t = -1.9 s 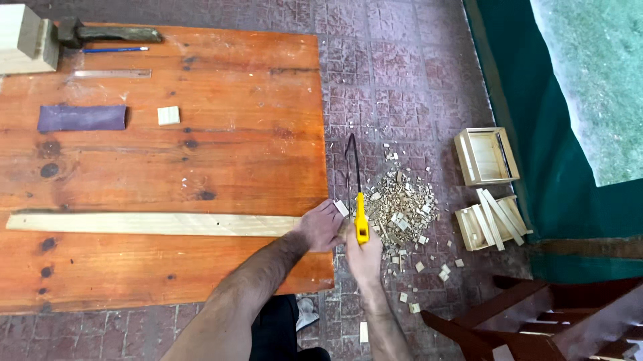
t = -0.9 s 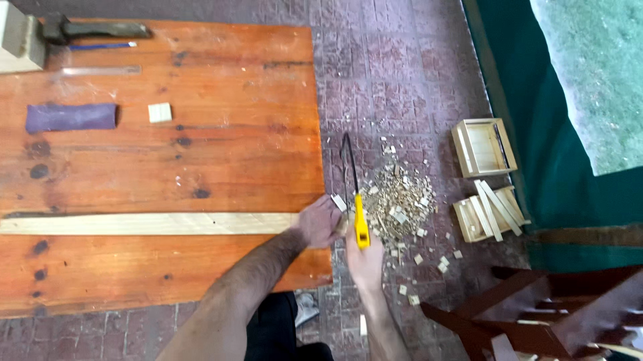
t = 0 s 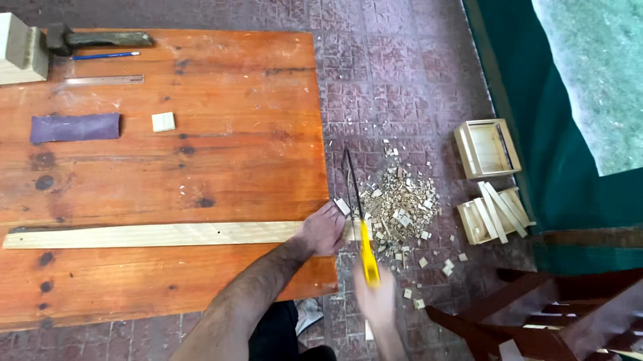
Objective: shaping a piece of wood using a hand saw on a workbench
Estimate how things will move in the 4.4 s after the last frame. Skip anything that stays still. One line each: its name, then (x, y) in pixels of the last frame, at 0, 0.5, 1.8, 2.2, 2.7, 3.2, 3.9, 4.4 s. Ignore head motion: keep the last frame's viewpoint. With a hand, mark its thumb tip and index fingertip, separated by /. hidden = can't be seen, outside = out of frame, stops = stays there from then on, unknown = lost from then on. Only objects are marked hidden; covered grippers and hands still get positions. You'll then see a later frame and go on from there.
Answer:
hacksaw with yellow handle: (363, 225) (366, 238) (377, 238) (372, 220) (369, 220) (369, 212) (379, 247) (376, 241)
long pale wooden plank: (184, 234) (185, 254) (188, 250) (190, 250) (189, 250) (189, 254) (191, 251) (189, 257)
left hand: (350, 242)/(338, 221) (349, 234)/(339, 222) (354, 253)/(341, 234) stops
right hand: (356, 266)/(361, 285) (366, 284)/(371, 308) (370, 283)/(368, 299) (364, 262)/(364, 278) (361, 262)/(362, 283) (360, 254)/(359, 270) (381, 286)/(375, 311) (377, 281)/(372, 302)

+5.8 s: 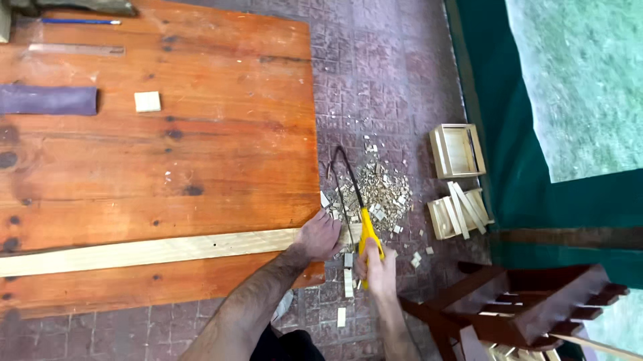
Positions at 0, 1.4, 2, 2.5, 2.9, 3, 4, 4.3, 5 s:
hacksaw with yellow handle: (365, 214) (364, 211) (372, 231) (377, 239) (367, 214) (375, 228) (372, 225) (375, 226) (370, 208)
right hand: (369, 245)/(365, 267) (368, 235)/(365, 259) (382, 266)/(380, 289) (386, 265)/(382, 294) (375, 233)/(371, 262) (388, 259)/(379, 291) (380, 248)/(372, 279) (382, 258)/(375, 281) (380, 231)/(374, 259)

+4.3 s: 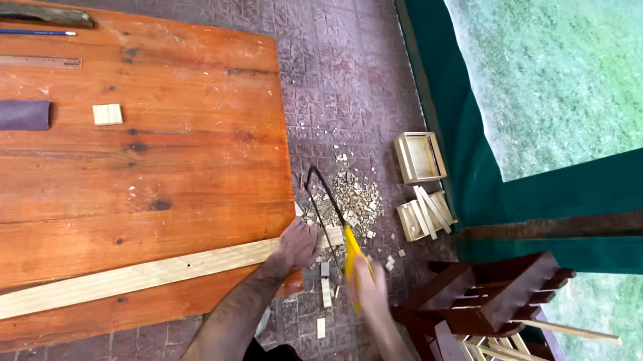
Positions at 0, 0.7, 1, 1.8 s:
hacksaw with yellow handle: (348, 230) (342, 212) (366, 262) (337, 209)
right hand: (357, 260)/(350, 283) (353, 234)/(349, 262) (384, 290)/(381, 325) (343, 227)/(340, 259)

